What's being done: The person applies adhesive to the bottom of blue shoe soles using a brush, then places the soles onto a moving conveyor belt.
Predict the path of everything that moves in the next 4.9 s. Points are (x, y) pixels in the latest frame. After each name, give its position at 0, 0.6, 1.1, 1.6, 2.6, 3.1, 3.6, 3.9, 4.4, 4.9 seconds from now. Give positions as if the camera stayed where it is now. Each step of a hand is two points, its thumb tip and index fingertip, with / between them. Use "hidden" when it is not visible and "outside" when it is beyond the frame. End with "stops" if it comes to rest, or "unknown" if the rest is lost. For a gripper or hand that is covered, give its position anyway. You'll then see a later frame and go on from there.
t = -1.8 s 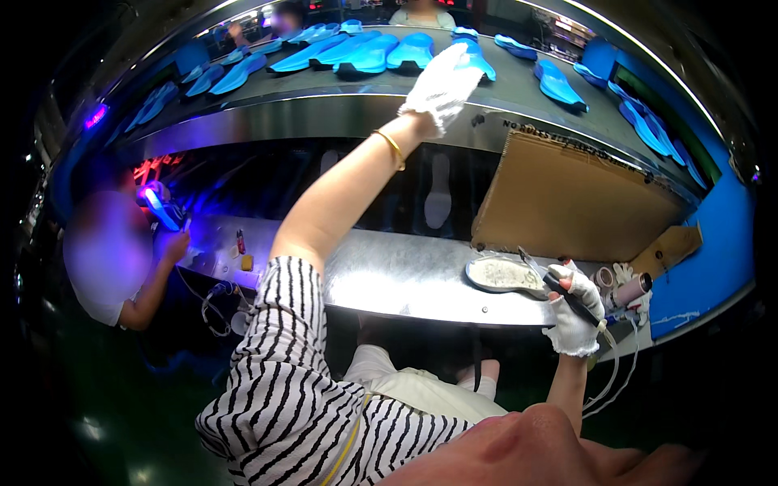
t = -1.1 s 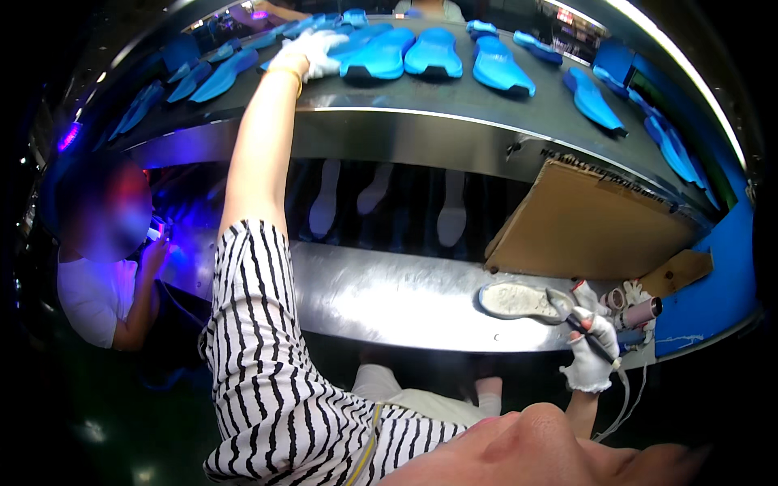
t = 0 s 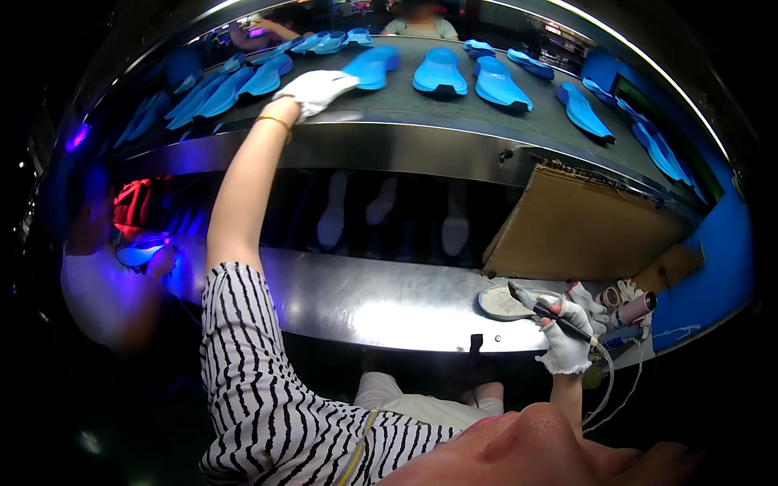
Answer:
glue brush with feed hose: (550, 315) (558, 322) (559, 323) (536, 348) (513, 349) (497, 379) (506, 375) (511, 373) (501, 372) (510, 364)
blue shoe sole: (439, 73) (446, 74) (448, 196) (453, 364) (478, 359) (469, 359) (472, 325) (458, 302) (476, 285) (512, 297)
blue shoe sole: (368, 68) (325, 76) (325, 76) (325, 76) hidden hidden hidden hidden hidden hidden
left hand: (357, 83)/(350, 81) (456, 105)/(452, 92) (331, 88)/(343, 90) (418, 301)/(479, 312) (441, 309)/(480, 303) (427, 307)/(490, 316) (431, 314)/(490, 311) (404, 298)/(483, 279) (413, 292)/(495, 265) (487, 293)/(514, 275)
right hand: (543, 320)/(554, 309) (548, 325)/(557, 316) (554, 320)/(559, 312) (530, 348)/(537, 342) (499, 353)/(506, 345) (489, 379)/(495, 375) (494, 378)/(501, 370) (496, 376)/(504, 371) (500, 366)/(503, 362) (504, 368)/(504, 364)

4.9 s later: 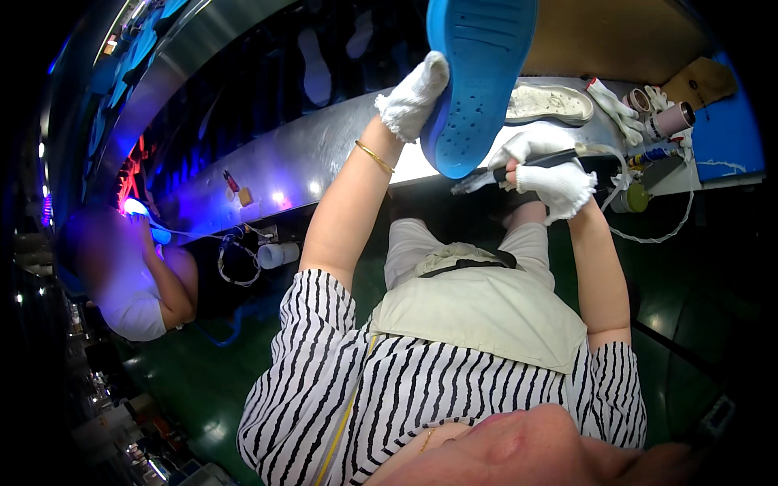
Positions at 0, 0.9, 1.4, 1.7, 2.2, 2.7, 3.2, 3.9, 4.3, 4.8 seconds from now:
glue brush with feed hose: (517, 169) (518, 130) (535, 129) (531, 113) (505, 155) (507, 169) (533, 140) (530, 150) (504, 179) (511, 167)
blue shoe sole: (477, 70) (456, 94) (396, 110) (468, 152) (472, 147) (453, 127) (467, 96) (473, 89) (443, 68) (441, 63)
left hand: (432, 70)/(490, 56) (455, 44)/(475, 67) (370, 79)/(432, 72) (433, 113)/(480, 108) (427, 107)/(476, 101) (400, 96)/(454, 88) (396, 105)/(468, 84) (406, 102)/(472, 86) (386, 93)/(454, 58) (375, 82)/(451, 45)
right hand: (511, 175)/(510, 170) (511, 144)/(513, 136) (527, 136)/(532, 122) (517, 116)/(522, 107) (499, 154)/(499, 140) (491, 186)/(494, 171) (522, 143)/(521, 135) (515, 156)/(517, 146) (492, 181)/(493, 171) (497, 175)/(497, 166)

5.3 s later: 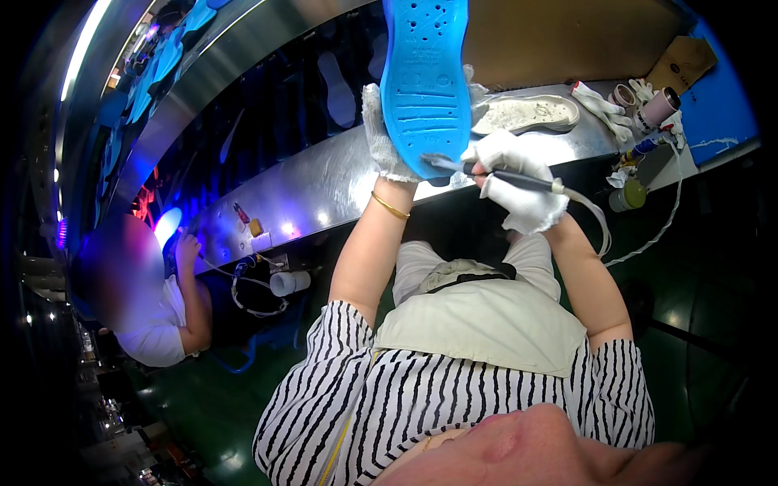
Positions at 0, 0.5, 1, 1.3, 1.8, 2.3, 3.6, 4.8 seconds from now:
glue brush with feed hose: (492, 174) (491, 171) (502, 169) (514, 167) (527, 161) (571, 92) (592, 139) (548, 145)
blue shoe sole: (425, 75) (461, 84) (485, 105) (491, 137) (491, 140) (480, 146) outside hidden
blue shoe sole: hidden hidden hidden hidden hidden hidden outside (290, 166)
left hand: (356, 90)/(433, 59) (397, 78)/(449, 80) (436, 78)/(467, 89) (464, 93)/(485, 112) (461, 99)/(480, 115) (425, 112)/(498, 128) outside (174, 75)/(209, 114)
right hand: (487, 186)/(483, 178) (488, 183)/(485, 171) (497, 189)/(497, 178) (505, 185)/(500, 174) (529, 173)/(523, 163) (558, 94)/(560, 88) (579, 146)/(593, 134) (535, 144)/(539, 134)

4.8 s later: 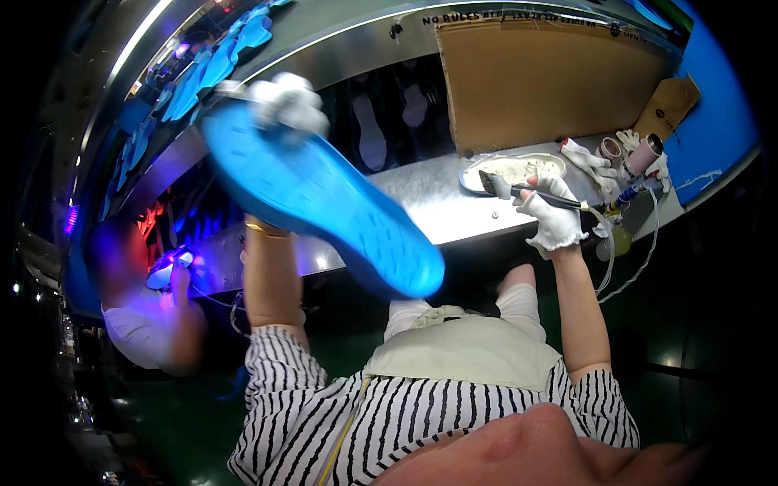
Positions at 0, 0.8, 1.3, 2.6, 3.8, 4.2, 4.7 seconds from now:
glue brush with feed hose: (535, 194) (487, 185) (475, 225) (491, 235) (481, 231) (489, 226) (516, 191)
blue shoe sole: (319, 194) (464, 240) (450, 238) (406, 182) (459, 172) (445, 180) (410, 137)
left hand: (228, 95)/(253, 137) (406, 208)/(454, 184) (395, 201)/(445, 186) (362, 191)/(429, 152) (444, 140)/(469, 154) (447, 136)/(462, 155) (366, 126)/(416, 122)
right hand: (523, 194)/(528, 185) (474, 189)/(479, 179) (463, 233)/(466, 218) (477, 245)/(479, 237) (477, 239)/(477, 235) (485, 236)/(483, 231) (511, 204)/(512, 191)

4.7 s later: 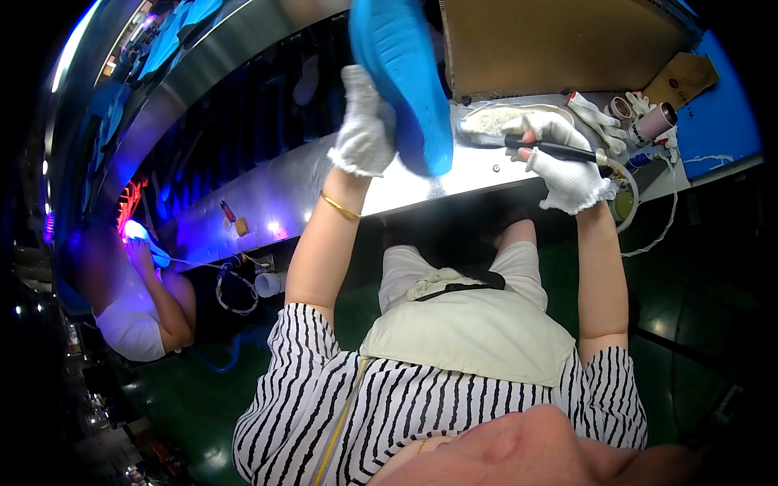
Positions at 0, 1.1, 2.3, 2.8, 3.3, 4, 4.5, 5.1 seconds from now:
glue brush with feed hose: (530, 146) (496, 187) (504, 182) (485, 208) (500, 181) (488, 193) (512, 186) (496, 193)
blue shoe sole: (405, 79) (454, 166) (443, 110) (421, 92) (436, 92) (479, 113) (488, 146) (451, 102)
left hand: (350, 68)/(411, 62) (406, 132)/(459, 122) (384, 133)/(456, 109) (366, 116)/(432, 79) (368, 104)/(450, 78) (433, 86)/(471, 102) (469, 105)/(486, 122) (404, 101)/(469, 98)
right hand: (523, 160)/(525, 145) (481, 195)/(481, 174) (491, 189)/(491, 177) (477, 209)/(475, 199) (487, 192)/(487, 186) (483, 208)/(481, 197) (508, 201)/(503, 191) (481, 200)/(481, 192)

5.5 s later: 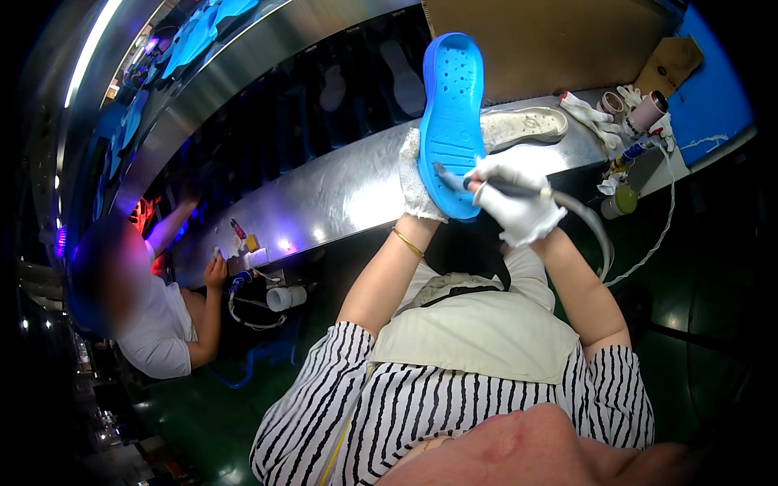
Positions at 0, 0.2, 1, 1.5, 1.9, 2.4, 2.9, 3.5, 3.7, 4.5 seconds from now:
glue brush with feed hose: (489, 186) (490, 183) (509, 145) (578, 143) (567, 148) (550, 143) (531, 146) (545, 149) (535, 157) (478, 157)
blue shoe sole: (452, 126) (445, 130) (451, 136) (419, 32) outside outside outside outside hidden hidden
blue shoe sole: hidden hidden outside outside outside outside (203, 30) (248, 111) (384, 222) (468, 203)
blue shoe sole: hidden hidden (200, 19) (200, 19) (200, 19) (217, 11) (165, 70) hidden hidden hidden
blue shoe sole: hidden hidden hidden (202, 38) (202, 38) (202, 38) (151, 97) hidden hidden hidden
left hand: (413, 136)/(456, 124) (416, 142)/(450, 128) (408, 129)/(455, 125) (328, 16)/(426, 6) outside outside (210, 42)/(204, 36) (121, 84)/(151, 95) (320, 114)/(363, 130) (404, 168)/(449, 140)
right hand: (478, 190)/(478, 181) (480, 185)/(480, 174) (500, 152)/(494, 136) (569, 155)/(574, 140) (564, 159)/(571, 142) (544, 156)/(549, 138) (524, 154)/(525, 137) (533, 153)/(537, 142) (528, 158)/(531, 149) (469, 159)/(470, 141)

